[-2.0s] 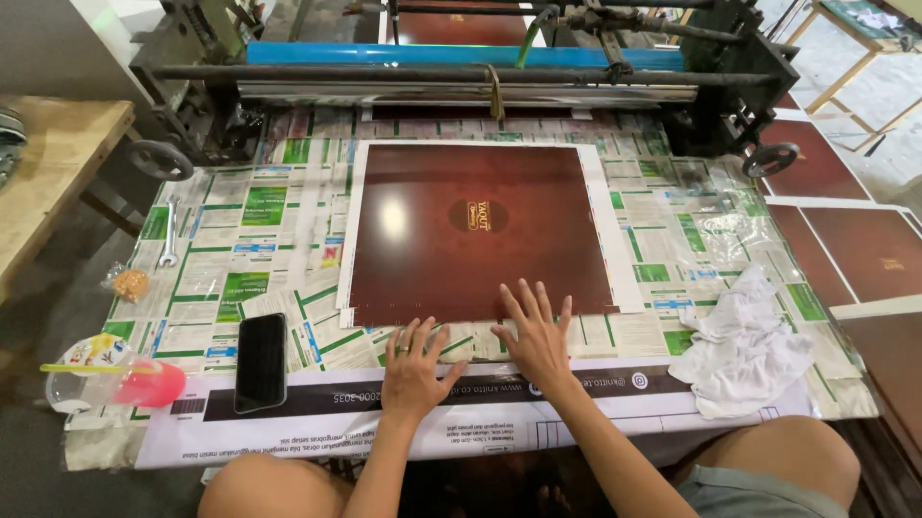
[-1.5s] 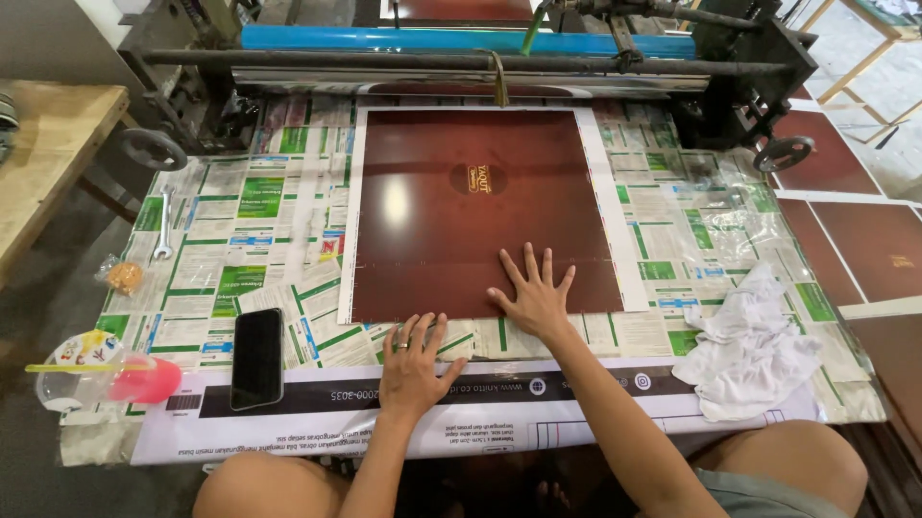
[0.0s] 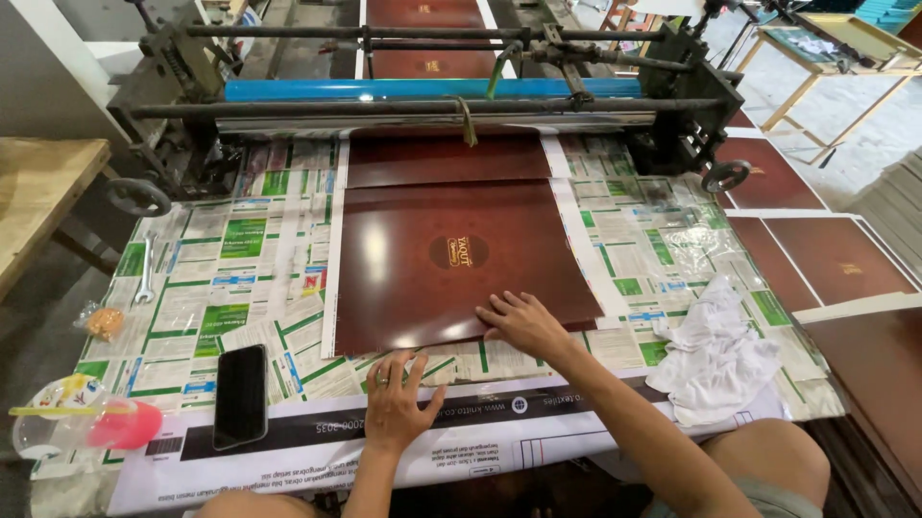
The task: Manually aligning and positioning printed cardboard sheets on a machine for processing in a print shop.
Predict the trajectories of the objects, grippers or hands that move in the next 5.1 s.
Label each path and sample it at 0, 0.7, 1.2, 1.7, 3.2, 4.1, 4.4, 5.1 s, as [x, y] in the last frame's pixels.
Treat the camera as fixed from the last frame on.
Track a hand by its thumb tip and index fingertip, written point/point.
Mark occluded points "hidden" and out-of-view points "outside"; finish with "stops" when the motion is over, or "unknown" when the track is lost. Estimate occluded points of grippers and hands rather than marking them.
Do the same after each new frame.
maroon printed cardboard sheet: [460, 252] [455, 245] [452, 209] [450, 184] [422, 79] hidden hidden hidden
maroon printed cardboard sheet: hidden hidden [437, 293] [437, 293] [454, 240] [446, 192] [444, 175] [450, 151]
maroon printed cardboard sheet: hidden hidden hidden hidden hidden [448, 282] [448, 282] [463, 263]
right hand: [486, 340]/[478, 304] [474, 369]/[480, 326] [466, 316]/[474, 280] [460, 285]/[470, 247] [474, 360]/[480, 319] [470, 294]/[477, 257] [463, 276]/[472, 239] [479, 343]/[470, 310]

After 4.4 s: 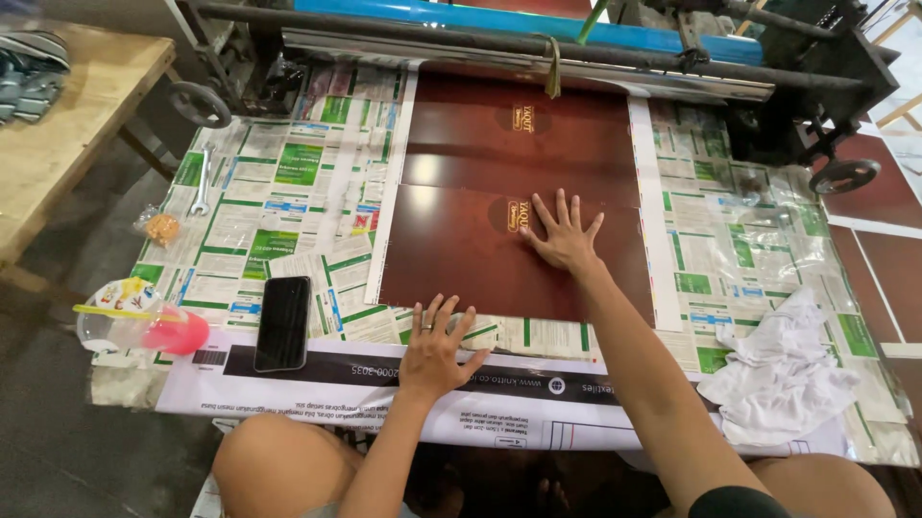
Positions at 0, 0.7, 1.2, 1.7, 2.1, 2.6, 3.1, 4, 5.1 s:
maroon printed cardboard sheet: [523, 119] [534, 91] [534, 91] hidden hidden hidden hidden hidden hidden
maroon printed cardboard sheet: [511, 230] [531, 223] [519, 206] [523, 171] [523, 142] [529, 106] [529, 106] [529, 106] hidden
maroon printed cardboard sheet: hidden hidden hidden [507, 266] [507, 266] [507, 266] [533, 235] [527, 198] [520, 116]
left hand: [486, 350]/[471, 308] [483, 348]/[464, 315] [486, 351]/[470, 305] [489, 351]/[472, 307] [489, 352]/[473, 309] [488, 350]/[472, 308] [486, 350]/[470, 318] [488, 349]/[466, 303] [452, 321]/[455, 287]
right hand: [518, 234]/[535, 195] [526, 307]/[521, 271] [518, 322]/[527, 282] [520, 288]/[535, 249] [519, 254]/[534, 216] [508, 282]/[530, 232] [535, 328]/[532, 276] [523, 309]/[530, 275] [524, 239]/[540, 199]

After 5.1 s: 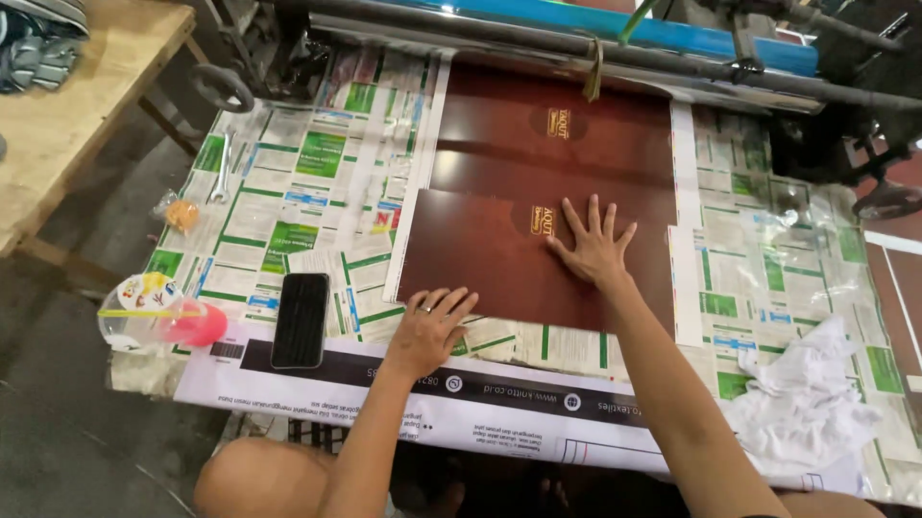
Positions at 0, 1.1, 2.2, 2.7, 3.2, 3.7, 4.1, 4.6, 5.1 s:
maroon printed cardboard sheet: [558, 124] [577, 94] [577, 94] hidden hidden hidden hidden hidden hidden
maroon printed cardboard sheet: [536, 233] [552, 239] [560, 253] [572, 211] [568, 169] [579, 140] [583, 110] outside outside
maroon printed cardboard sheet: hidden hidden [512, 292] [512, 292] [512, 292] [512, 292] [512, 292] [512, 292] [540, 229]
left hand: [467, 331]/[473, 296] [464, 324]/[456, 293] [425, 320]/[349, 288] [419, 279]/[380, 254] [422, 283]/[386, 256] [424, 291]/[388, 263] [419, 295]/[389, 265] [409, 287]/[387, 256] [380, 286]/[355, 260]
right hand: [546, 248]/[567, 206] [537, 336]/[545, 289] [600, 298]/[586, 276] [564, 302]/[562, 274] [544, 291]/[566, 250] [544, 266]/[568, 226] [541, 240]/[565, 202] [519, 342]/[535, 284] [524, 318]/[533, 287]

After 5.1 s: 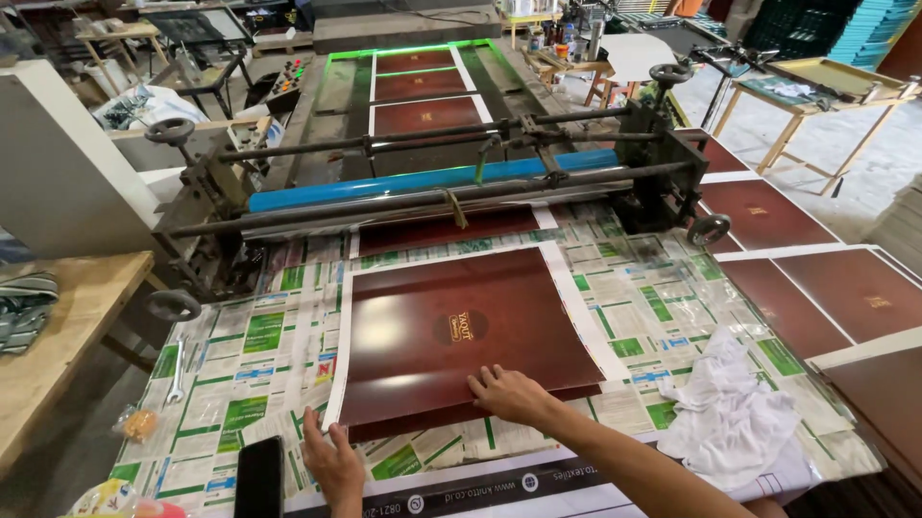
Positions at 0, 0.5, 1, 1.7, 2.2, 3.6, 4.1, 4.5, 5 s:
maroon printed cardboard sheet: [461, 327] [458, 308] [457, 302] [452, 267] [435, 240] [410, 143] hidden hidden hidden
maroon printed cardboard sheet: hidden [456, 382] [456, 382] [456, 382] [456, 382] [463, 305] [447, 268] [444, 260] [434, 232]
left hand: [332, 423]/[306, 407] [374, 412]/[341, 401] [386, 417]/[336, 399] [382, 419]/[343, 403] [385, 417]/[341, 406] [369, 414]/[340, 406] [367, 418]/[342, 408] [381, 422]/[342, 413] [376, 420]/[338, 411]
right hand: [473, 408]/[472, 378] [481, 351]/[470, 343] [483, 412]/[486, 370] [461, 365]/[473, 325] [448, 334]/[460, 295] [482, 411]/[491, 370] [468, 363]/[478, 323] [464, 350]/[476, 311] [455, 346]/[467, 303]

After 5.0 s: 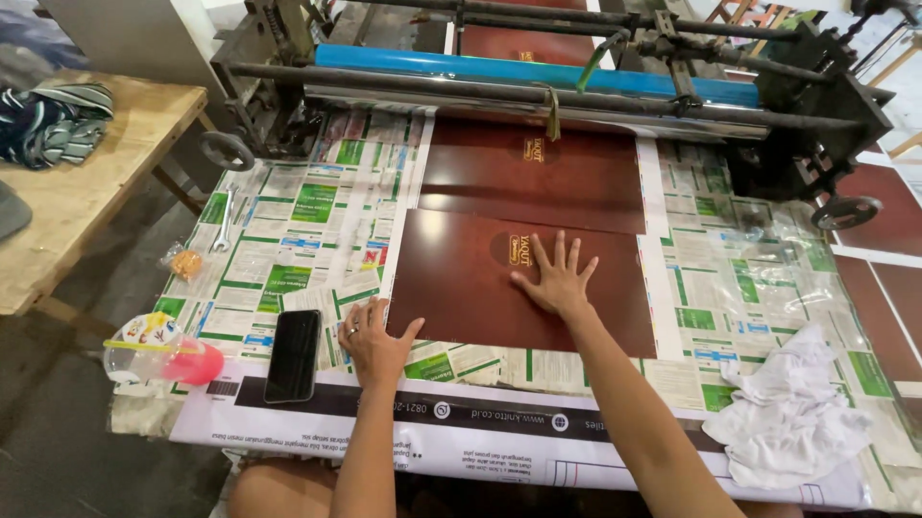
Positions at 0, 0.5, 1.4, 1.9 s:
maroon printed cardboard sheet: [519, 255] [555, 310] [556, 275] [557, 208]
left hand: [420, 324]/[384, 303] [391, 310]/[375, 297] [388, 330]/[374, 297] [389, 331]/[381, 305]
right hand: [514, 275]/[539, 235] [516, 362]/[517, 313] [530, 358]/[552, 319] [528, 302]/[551, 267]

